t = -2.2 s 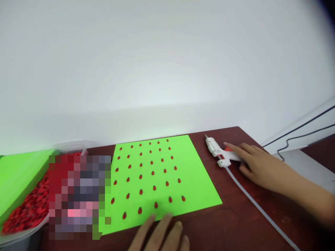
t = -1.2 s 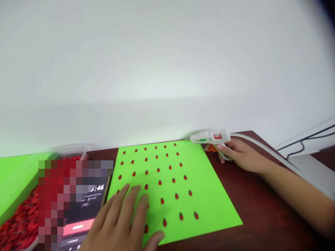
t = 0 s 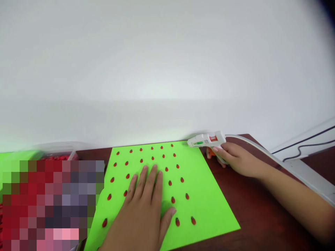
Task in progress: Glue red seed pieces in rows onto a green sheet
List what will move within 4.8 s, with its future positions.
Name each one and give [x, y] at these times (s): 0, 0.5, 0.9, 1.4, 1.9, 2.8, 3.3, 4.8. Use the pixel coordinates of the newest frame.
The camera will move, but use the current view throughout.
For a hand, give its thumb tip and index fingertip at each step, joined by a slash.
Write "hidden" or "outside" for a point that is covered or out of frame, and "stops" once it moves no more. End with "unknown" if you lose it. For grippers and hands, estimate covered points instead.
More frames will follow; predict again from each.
white hot glue gun: [210, 141] [210, 141] [210, 141] [215, 142] [217, 149] [217, 150] [225, 156] [239, 167]
right hand: [212, 147]/[215, 160] [211, 148]/[211, 159] [211, 147]/[212, 159] [216, 148]/[223, 163] [219, 157]/[219, 168] [220, 158]/[222, 169] [228, 165]/[223, 171] [245, 177]/[245, 188]

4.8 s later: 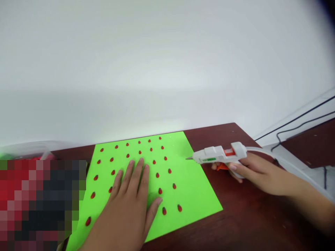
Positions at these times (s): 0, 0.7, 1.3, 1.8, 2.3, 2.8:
white hot glue gun: [223, 155] [220, 162] [220, 164] [226, 167] [226, 169] [225, 170]
right hand: [227, 164]/[229, 175] [224, 170]/[222, 178] [224, 172]/[226, 179] [231, 177]/[227, 182] [230, 180]/[228, 185] [230, 181]/[228, 186]

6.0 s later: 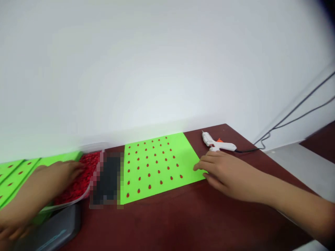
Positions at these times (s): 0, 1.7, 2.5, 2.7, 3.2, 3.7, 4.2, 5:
black smartphone: [108, 179] [123, 186] outside outside outside outside outside outside
left hand: [82, 159]/[81, 164] outside outside outside outside outside outside outside
right hand: [209, 175]/[197, 175] outside/[110, 213] outside outside outside outside outside outside

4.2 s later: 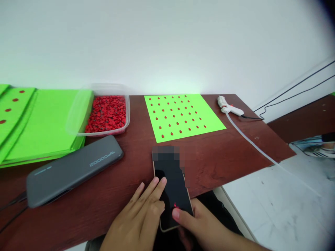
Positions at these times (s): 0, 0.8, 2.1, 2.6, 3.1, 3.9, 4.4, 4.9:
black smartphone: [171, 189] [158, 178] [138, 143] [135, 111] [138, 105] stops
left hand: [152, 214]/[164, 205] [141, 200]/[152, 187] [122, 190]/[127, 185] unknown
right hand: [172, 210]/[181, 237] [175, 208]/[165, 177] [143, 164]/[148, 154] [147, 129]/[147, 123] [250, 80]/[245, 86] [229, 100]/[226, 102] stops

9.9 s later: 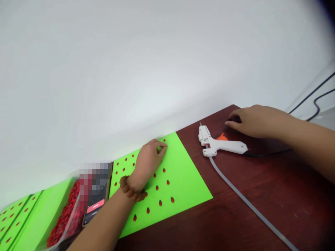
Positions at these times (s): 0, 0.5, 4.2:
left hand: [164, 148]/[167, 148] [163, 149]/[168, 148] [57, 192]/[64, 186]
right hand: [227, 123]/[230, 122] [227, 123]/[229, 122] [226, 104]/[230, 112]

